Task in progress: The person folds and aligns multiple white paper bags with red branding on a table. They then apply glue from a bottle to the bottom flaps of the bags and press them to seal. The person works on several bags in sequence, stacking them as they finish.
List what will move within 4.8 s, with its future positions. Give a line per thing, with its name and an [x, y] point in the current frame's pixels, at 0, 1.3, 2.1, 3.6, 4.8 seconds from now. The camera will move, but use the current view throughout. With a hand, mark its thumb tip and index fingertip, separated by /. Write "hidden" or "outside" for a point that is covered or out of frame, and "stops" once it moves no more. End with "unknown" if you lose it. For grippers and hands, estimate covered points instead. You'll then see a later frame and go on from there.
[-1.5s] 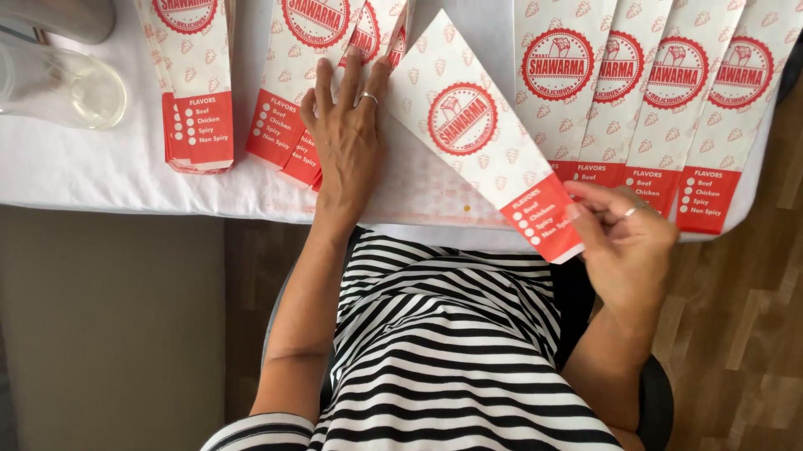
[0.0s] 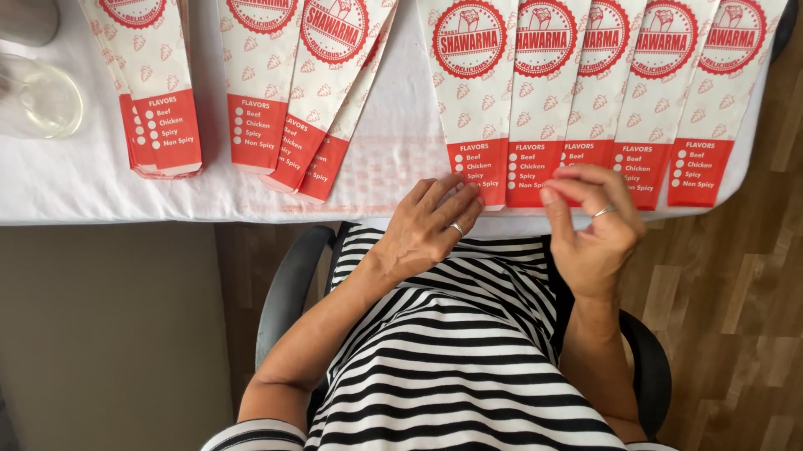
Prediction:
white and red shawarma paper bag: [361, 85] [361, 85] [361, 85] [460, 81] [413, 98]
left hand: [477, 207]/[480, 203] [473, 200]/[471, 197] [371, 144]/[371, 134] [319, 96]/[308, 74] [422, 215]/[423, 205]
right hand: [545, 182]/[548, 181] [491, 196]/[495, 201] [501, 197]/[494, 201] [497, 93]/[508, 42] [445, 160]/[448, 156]

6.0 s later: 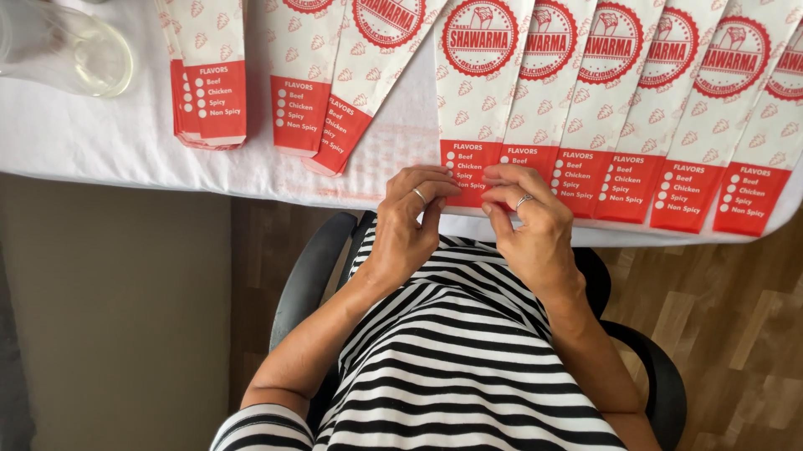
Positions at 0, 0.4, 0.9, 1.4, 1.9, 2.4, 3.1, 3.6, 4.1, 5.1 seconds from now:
white and red shawarma paper bag: [371, 60] [367, 54] [360, 50] [363, 60] [354, 70] [356, 66] [384, 84] [411, 90] [415, 88] [418, 87]
left hand: [441, 194]/[456, 194] [370, 115]/[351, 101] [351, 105]/[348, 110] [343, 116]/[355, 107] [266, 90]/[275, 60] [344, 130]/[346, 111] [400, 161]/[395, 155] [415, 217]/[407, 207] [410, 211]/[411, 204] [407, 198]/[404, 197]
right hand: [484, 197]/[486, 199] [484, 198]/[484, 198] [485, 197]/[483, 199] [436, 166]/[416, 145] [403, 149]/[371, 135] [397, 123]/[388, 124] [414, 117]/[428, 96] [445, 114]/[454, 102] [438, 131]/[446, 128] [424, 197]/[432, 201]

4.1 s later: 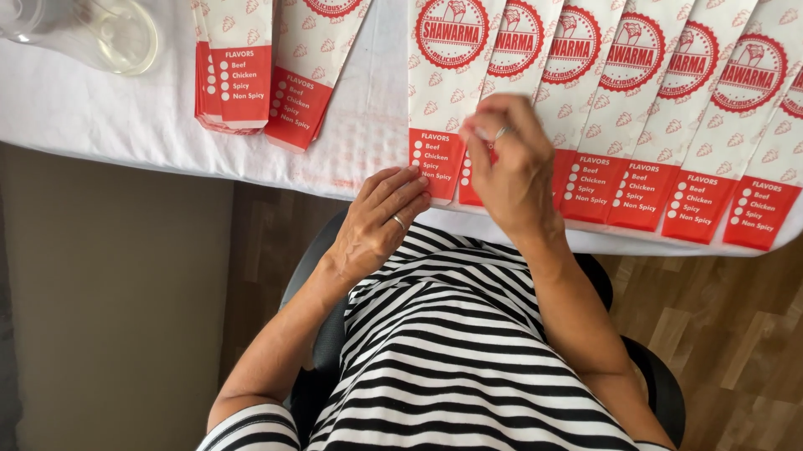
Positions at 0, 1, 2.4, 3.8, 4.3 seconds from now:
white and red shawarma paper bag: [320, 40] [320, 40] [320, 39] [375, 78] [375, 77]
left hand: [428, 205]/[429, 198] [426, 192]/[422, 191] [341, 90]/[314, 74] [379, 193]/[377, 181] [378, 191]/[378, 178]
right hand: [462, 128]/[470, 124] [443, 192]/[450, 197] [453, 189]/[451, 191] [388, 198]/[393, 190] [379, 189]/[383, 192]

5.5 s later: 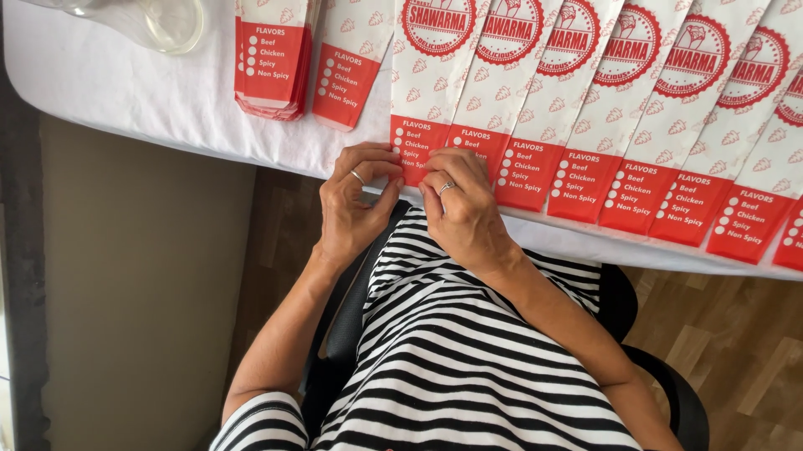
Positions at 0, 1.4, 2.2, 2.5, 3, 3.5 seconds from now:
white and red shawarma paper bag: [358, 28] [368, 53] [368, 56] [369, 66] stops
left hand: [403, 173]/[399, 172] [382, 152]/[366, 155] [350, 138]/[327, 114] [354, 150]/[329, 128] [357, 177]/[353, 166] [357, 167]/[350, 164]
right hand: [420, 176]/[428, 185] [425, 179]/[416, 172] [426, 179]/[415, 169] [425, 180]/[415, 170] [367, 180]/[371, 173] [369, 166]/[373, 171]

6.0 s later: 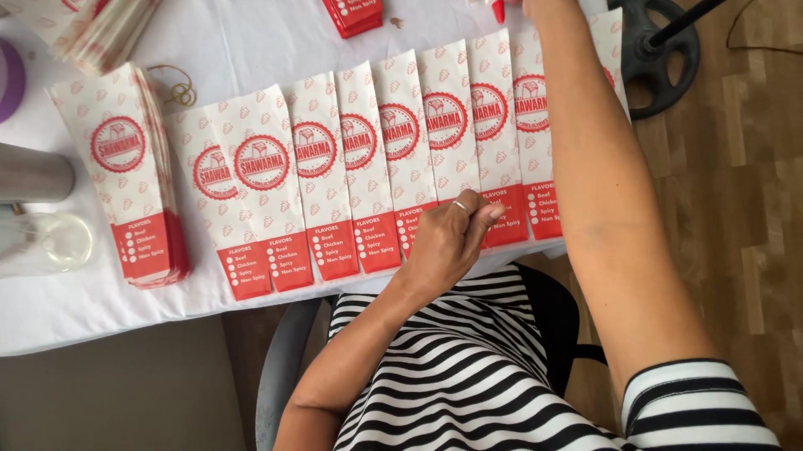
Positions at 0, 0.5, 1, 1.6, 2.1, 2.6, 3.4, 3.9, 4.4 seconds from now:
glue bottle with red nozzle: hidden [792, 194] [701, 249] [670, 251] [719, 261] [707, 254] [723, 258] [634, 253] [668, 261]
left hand: [500, 212]/[487, 223] [614, 223]/[588, 220] [600, 237]/[595, 217] [591, 243]/[597, 216] [605, 228]/[597, 216] [585, 217]/[600, 209] [554, 215]/[558, 221] [547, 256]/[546, 226] [559, 245]/[547, 226]

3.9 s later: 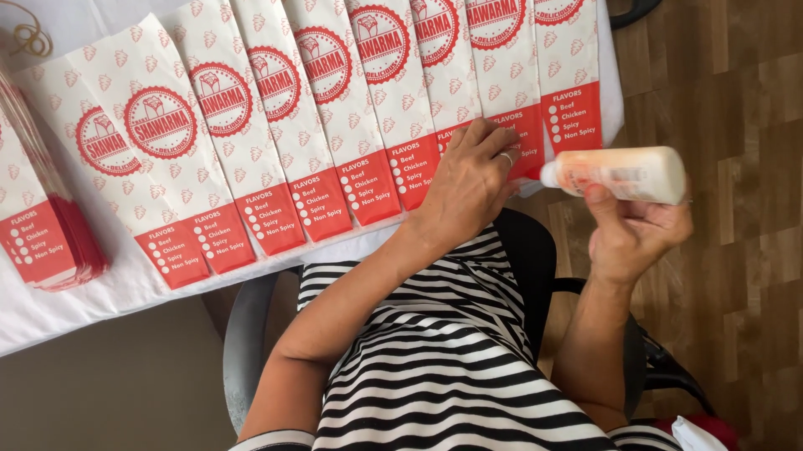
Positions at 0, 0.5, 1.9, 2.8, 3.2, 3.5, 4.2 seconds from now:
glue bottle with red nozzle: [611, 173] [649, 177] [602, 176] [581, 178] [537, 177] [601, 171] [475, 195]
left hand: [515, 186]/[511, 152] [528, 173]/[512, 152] [460, 167]/[459, 172] [466, 180]/[459, 172] [446, 175]/[461, 164] [436, 176]/[445, 164] [420, 215]/[414, 190]
right hand: [591, 181]/[622, 172] [630, 185]/[672, 169] [591, 184]/[621, 164] [565, 191]/[591, 186] [525, 188]/[547, 175] [585, 182]/[617, 156] [464, 209]/[495, 181]

